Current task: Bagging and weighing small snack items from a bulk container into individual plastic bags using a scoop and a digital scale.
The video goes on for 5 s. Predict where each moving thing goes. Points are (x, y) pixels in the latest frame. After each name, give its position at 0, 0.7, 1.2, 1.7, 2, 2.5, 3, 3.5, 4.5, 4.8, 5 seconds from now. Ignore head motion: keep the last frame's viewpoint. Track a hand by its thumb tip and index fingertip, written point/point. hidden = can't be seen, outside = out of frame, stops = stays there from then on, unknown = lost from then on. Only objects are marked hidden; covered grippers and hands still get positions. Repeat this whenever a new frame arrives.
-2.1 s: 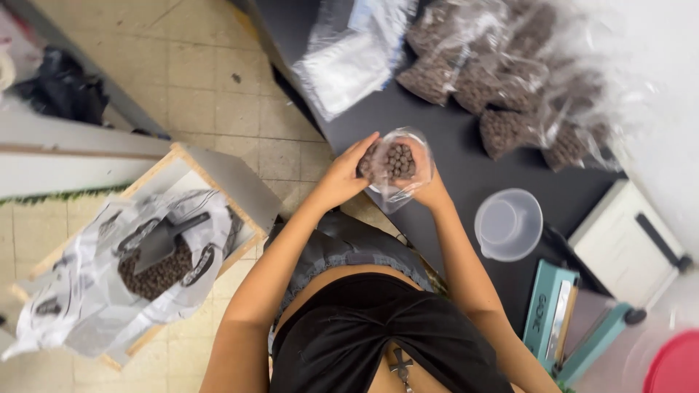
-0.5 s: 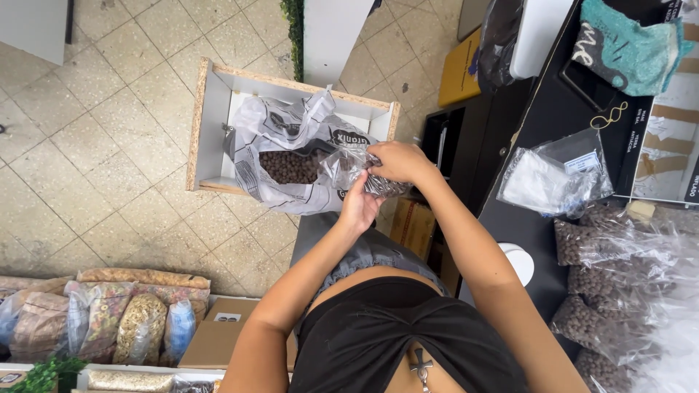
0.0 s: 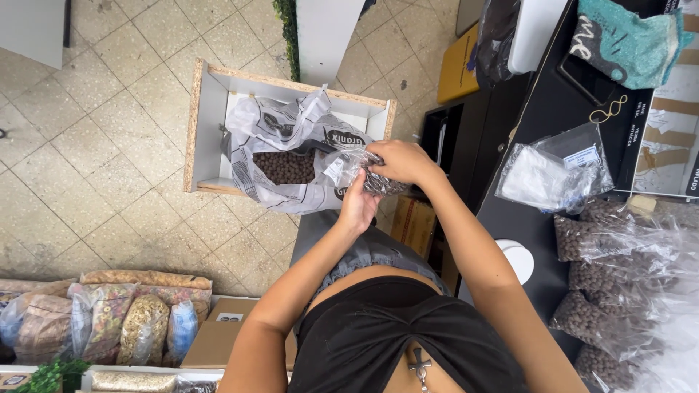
clear bag of brown cereal balls: (369, 175) (380, 176) (387, 176) (490, 203) (565, 270) (571, 291) (551, 282) (540, 281) (548, 279) stops
left hand: (361, 167)/(374, 163) (377, 174)/(384, 171) (381, 170)/(390, 166) (488, 208)/(492, 197) (549, 259)/(548, 257) (553, 285)/(568, 271) (530, 256)/(552, 234) (463, 196)/(469, 182) (374, 206)/(374, 188) (293, 179)/(292, 167) (263, 169)/(261, 156)
right hand: (373, 170)/(365, 156) (373, 164)/(372, 156) (380, 162)/(377, 156) (490, 205)/(484, 204) (566, 275)/(549, 264) (567, 303)/(570, 286) (526, 295)/(561, 302) (512, 297)/(547, 304) (429, 269)/(426, 272) (393, 199)/(390, 195) (350, 157)/(345, 148)

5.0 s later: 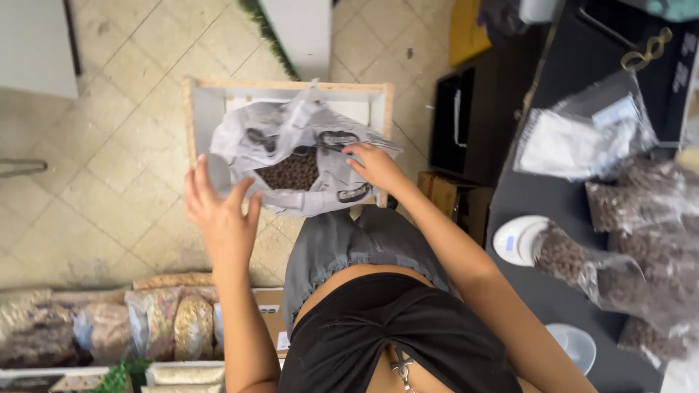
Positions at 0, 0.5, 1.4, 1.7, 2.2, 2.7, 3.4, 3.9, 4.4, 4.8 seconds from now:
clear bag of brown cereal balls: (577, 265) (577, 265) (577, 265) (577, 265) (577, 265) (577, 265) (591, 266) (603, 268) (628, 277) (638, 286)
black plastic scoop: (322, 147) (320, 159) (309, 165) (337, 163) (402, 179) (530, 279) (600, 335) (609, 337) (606, 347) (621, 368)
left hand: (256, 194)/(251, 183) (243, 185)/(243, 163) (241, 189)/(239, 163) (251, 188)/(253, 162) (328, 160)/(334, 147) (532, 203)/(550, 198) (602, 260)/(628, 266) (605, 263)/(636, 271) (627, 275)/(651, 283) (613, 228)/(631, 226)
right hand: (348, 160)/(342, 151) (323, 155)/(331, 160) (360, 170)/(348, 157) (387, 181)/(379, 167) (453, 215)/(450, 200) (541, 355)/(552, 341) outside outside outside outside

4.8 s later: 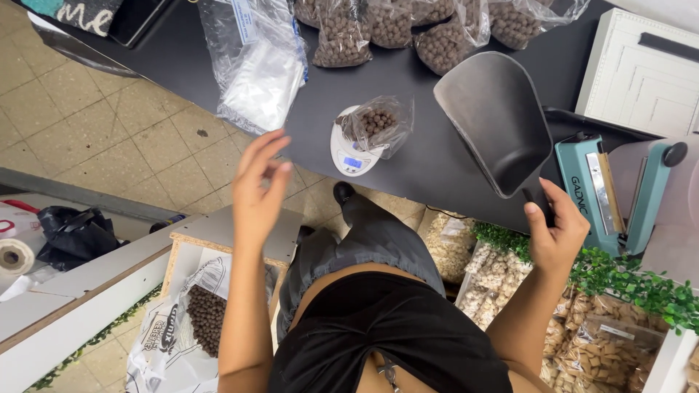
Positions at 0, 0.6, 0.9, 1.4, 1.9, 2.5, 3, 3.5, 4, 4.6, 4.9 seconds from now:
clear bag of brown cereal balls: (377, 123) (377, 123) (381, 120) (404, 63) (396, 51) stops
black plastic scoop: (496, 124) (451, 139) (436, 163) (445, 163) (435, 154) (439, 139) (437, 128) stops
stack of empty plastic bags: (261, 86) (261, 86) (261, 86) (261, 86) (261, 86) (272, 88) (281, 106) (281, 125) (278, 132) (263, 108) (248, 73)
single empty clear plastic bag: hidden hidden hidden hidden hidden hidden hidden hidden (283, 111) (305, 20) (320, 37)
left hand: (286, 164)/(290, 143) (342, 178)/(346, 150) (370, 134)/(376, 115) (423, 49)/(423, 46) (331, 39)/(333, 33) (286, 122)/(282, 116) (265, 141)/(243, 136) (269, 155)/(261, 148) (259, 153)/(257, 149) (249, 141)/(252, 136) (260, 121)/(251, 123)
right hand: (532, 204)/(541, 182) (463, 190)/(473, 182) (448, 207)/(455, 204) (460, 205)/(467, 203) (454, 194)/(459, 192) (449, 185)/(459, 183) (422, 150)/(419, 139) (306, 81)/(298, 82) (296, 92)/(294, 95) outside outside/(362, 10)

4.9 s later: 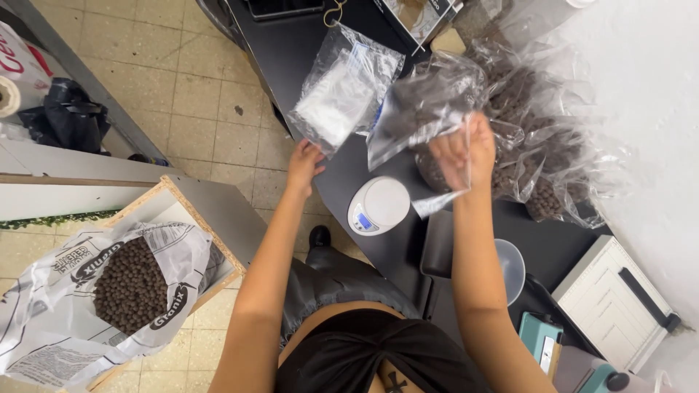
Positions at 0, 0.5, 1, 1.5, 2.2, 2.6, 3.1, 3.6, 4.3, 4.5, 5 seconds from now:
black plastic scoop: (438, 247) (438, 247) (438, 247) (438, 247) (438, 247) (438, 247) (438, 247) (438, 247) (449, 242) (448, 235) (362, 185)
single empty clear plastic bag: (424, 126) (367, 208) (293, 281) (221, 307) (209, 314) (199, 329) (223, 296) (227, 302) (164, 310) (143, 332) (167, 362)
left hand: (318, 145)/(306, 140) (309, 216)/(315, 209) (257, 262)/(248, 271) (209, 326)/(195, 337) (208, 338)/(187, 332) (180, 320)/(173, 319) (228, 329)/(227, 321) (202, 309)/(194, 291) (121, 321)/(145, 320) (97, 329)/(115, 333) (124, 384)/(128, 344)
right hand: (474, 125)/(467, 130) (394, 181)/(388, 184) (336, 208)/(338, 197) (240, 283)/(242, 287) (225, 289)/(224, 279) (211, 330)/(207, 333) (224, 314)/(205, 297) (253, 336)/(240, 327) (433, 285)/(448, 287) (443, 279)/(457, 279) (402, 208)/(410, 206)

